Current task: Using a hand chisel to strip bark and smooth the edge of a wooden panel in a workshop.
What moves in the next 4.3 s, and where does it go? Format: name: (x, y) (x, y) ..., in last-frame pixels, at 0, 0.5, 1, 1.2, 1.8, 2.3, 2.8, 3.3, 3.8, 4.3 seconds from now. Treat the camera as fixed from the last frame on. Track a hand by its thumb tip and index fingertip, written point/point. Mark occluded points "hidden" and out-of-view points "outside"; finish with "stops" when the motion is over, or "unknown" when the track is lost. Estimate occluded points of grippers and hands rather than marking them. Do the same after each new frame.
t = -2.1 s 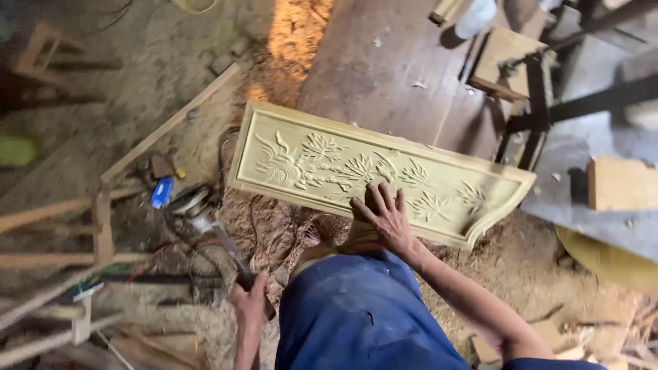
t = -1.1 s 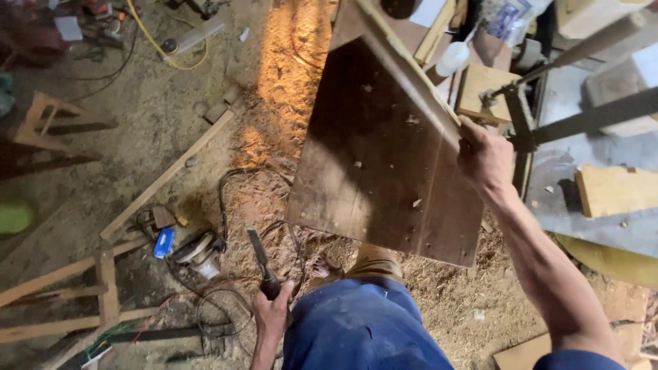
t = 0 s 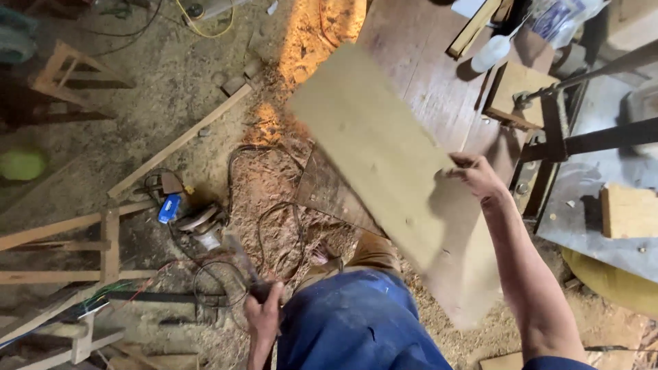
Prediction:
pale carved wooden panel: (401, 180) (416, 154) (395, 152) (394, 151) (454, 151) (468, 171) stops
wood-handled hand chisel: (255, 281) (303, 222) (364, 195) (366, 187) (391, 198) (411, 192) (411, 193) (417, 191) (416, 195) (411, 189)
left hand: (277, 284)/(276, 282) (318, 248)/(311, 245) (361, 221)/(354, 199) (358, 214)/(354, 193) (381, 221)/(378, 201) (395, 209)/(394, 197) (393, 210)/(398, 197) (401, 207)/(405, 194) (399, 209)/(405, 196) (386, 213)/(404, 191)
right hand: (448, 174)/(447, 156) (460, 158)/(462, 158) (423, 173)/(431, 158) (421, 170)/(430, 158) (494, 153)/(505, 147) (503, 162)/(515, 155) (505, 162)/(518, 154) (507, 169)/(517, 154) (508, 169)/(518, 155) (506, 160)/(517, 154)

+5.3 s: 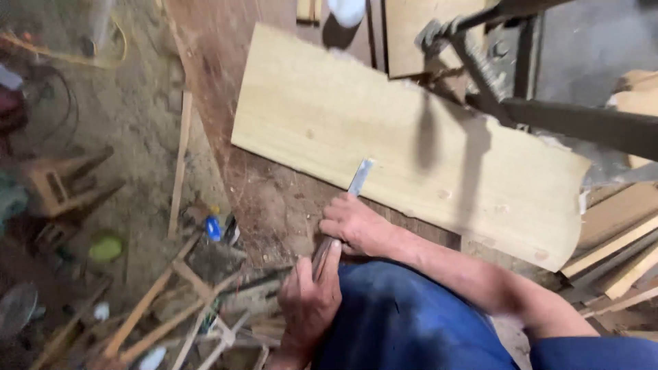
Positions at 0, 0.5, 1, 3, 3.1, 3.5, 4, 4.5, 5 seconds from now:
pale carved wooden panel: (403, 149) (403, 149) (403, 149) (403, 149) (403, 149) (403, 149) (403, 149) (338, 116) (326, 124)
wood-handled hand chisel: (335, 226) (339, 229) (347, 229) (276, 195) (286, 166) (266, 208) (343, 258) (340, 259) (349, 239)
left hand: (329, 262)/(336, 245) (332, 300)/(319, 273) (339, 321)/(327, 287) (236, 262)/(236, 245) (255, 232)/(245, 191) (247, 256)/(245, 224) (314, 296)/(319, 273) (330, 311)/(322, 289) (343, 284)/(338, 264)
right hand: (326, 240)/(332, 237) (335, 235)/(339, 237) (335, 237)/(341, 233) (256, 198)/(264, 193) (269, 181)/(278, 174) (248, 219)/(257, 219) (489, 210)/(516, 201) (476, 178)/(515, 160) (408, 206)/(405, 201)

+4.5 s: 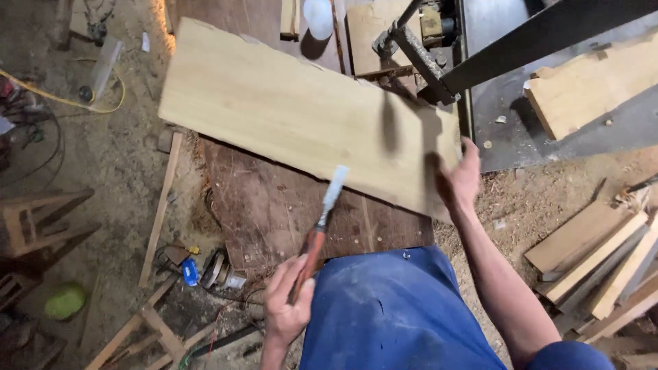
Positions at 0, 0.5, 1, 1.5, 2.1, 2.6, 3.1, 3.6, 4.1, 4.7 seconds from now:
wood-handled hand chisel: (320, 228) (327, 210) (318, 209) (310, 205) (311, 204) (311, 207) (313, 204) (317, 205) (319, 213) (329, 195)
left hand: (311, 281)/(302, 258) (322, 254)/(318, 234) (312, 247)/(308, 226) (291, 251)/(289, 226) (266, 268)/(274, 258) (299, 264)/(288, 237) (303, 251)/(284, 222) (297, 265)/(284, 241) (313, 241)/(307, 223) (324, 231)/(318, 210)
right hand: (435, 155)/(466, 140) (378, 173)/(375, 168) (307, 215)/(315, 216) (303, 209)/(314, 211) (311, 211)/(313, 210) (305, 211)/(314, 214) (321, 219)/(315, 209) (326, 214)/(321, 208) (312, 219)/(310, 214) (318, 206)/(323, 203)

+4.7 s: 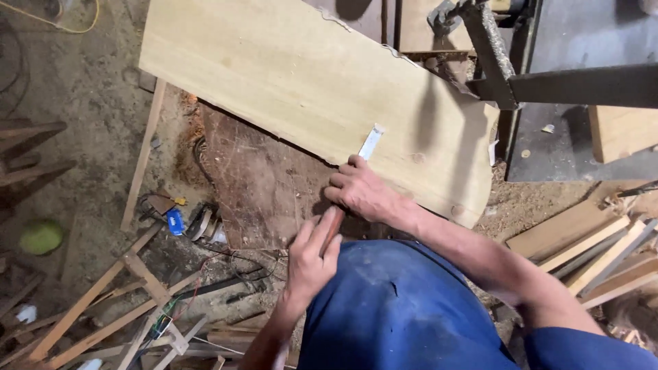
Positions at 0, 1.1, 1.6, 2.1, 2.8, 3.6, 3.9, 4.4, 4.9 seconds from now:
wood-handled hand chisel: (344, 193) (364, 237) (340, 220) (339, 207) (341, 204) (341, 199) (343, 207) (351, 188) (335, 207)
left hand: (337, 235)/(333, 212) (328, 271)/(341, 263) (321, 264)/(323, 247) (331, 252)/(327, 227) (333, 249)/(330, 226) (338, 288)/(327, 247) (339, 298)/(329, 256) (357, 253)/(341, 215) (322, 258)/(319, 250)
right hand: (329, 201)/(335, 199) (481, 193)/(482, 162) (530, 182)/(544, 160) (332, 211)/(334, 209) (344, 213)/(341, 211) (343, 213)/(341, 210) (343, 214)/(342, 210) (352, 202)/(344, 189) (328, 210)/(327, 209)

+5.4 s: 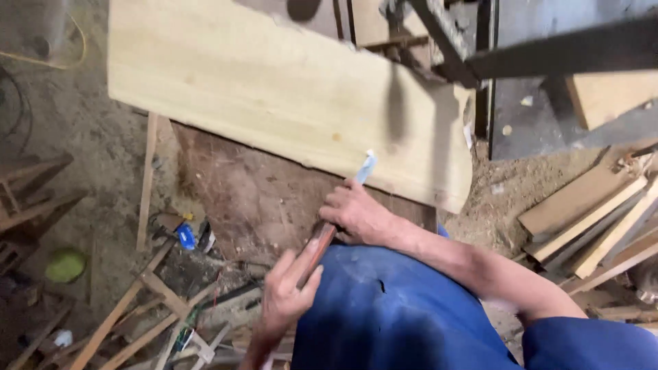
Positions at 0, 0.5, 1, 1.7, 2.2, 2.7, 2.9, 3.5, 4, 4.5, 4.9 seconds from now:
wood-handled hand chisel: (333, 221) (363, 225) (377, 228) (369, 211) (378, 217) (382, 226) (376, 211) (372, 229) (367, 220) (372, 226) (373, 227)
left hand: (319, 268)/(315, 243) (357, 273)/(348, 247) (393, 301)/(382, 264) (370, 262)/(356, 230) (377, 264)/(368, 233) (383, 307)/(365, 273) (397, 281)/(377, 247) (372, 275)/(367, 247) (365, 269)/(359, 250) (370, 310)/(352, 270) (378, 286)/(355, 248)
right hand: (331, 226)/(334, 223) (365, 228)/(361, 222) (371, 230)/(368, 226) (362, 231)/(366, 213) (364, 231)/(371, 217) (377, 222)/(379, 221) (375, 211)/(381, 207) (357, 232)/(367, 227) (356, 237)/(362, 217) (365, 218)/(369, 219) (362, 228)/(362, 226)

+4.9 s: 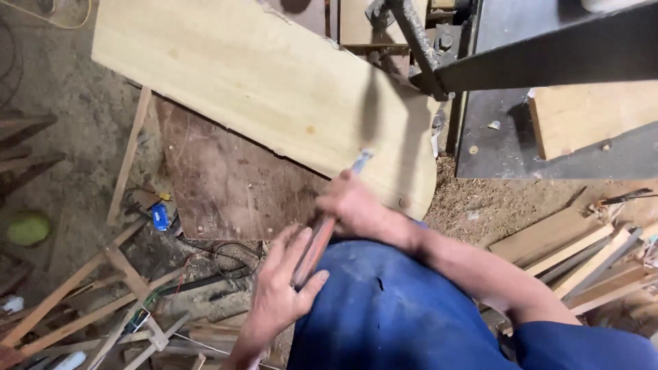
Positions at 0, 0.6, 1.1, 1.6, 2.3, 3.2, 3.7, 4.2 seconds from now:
wood-handled hand chisel: (330, 216) (339, 237) (326, 217) (327, 216) (330, 214) (328, 218) (322, 214) (326, 206)
left hand: (323, 272)/(307, 232) (303, 286)/(302, 257) (315, 265)/(305, 236) (315, 266)/(307, 236) (323, 257)/(316, 228) (319, 287)/(300, 254) (321, 309)/(309, 259) (323, 300)/(317, 243)
right hand: (321, 217)/(321, 215) (447, 172)/(436, 182) (325, 229)/(325, 224) (329, 221)/(328, 218) (328, 221)/(329, 218) (330, 224)/(336, 212) (324, 222)/(324, 209) (329, 221)/(330, 208)

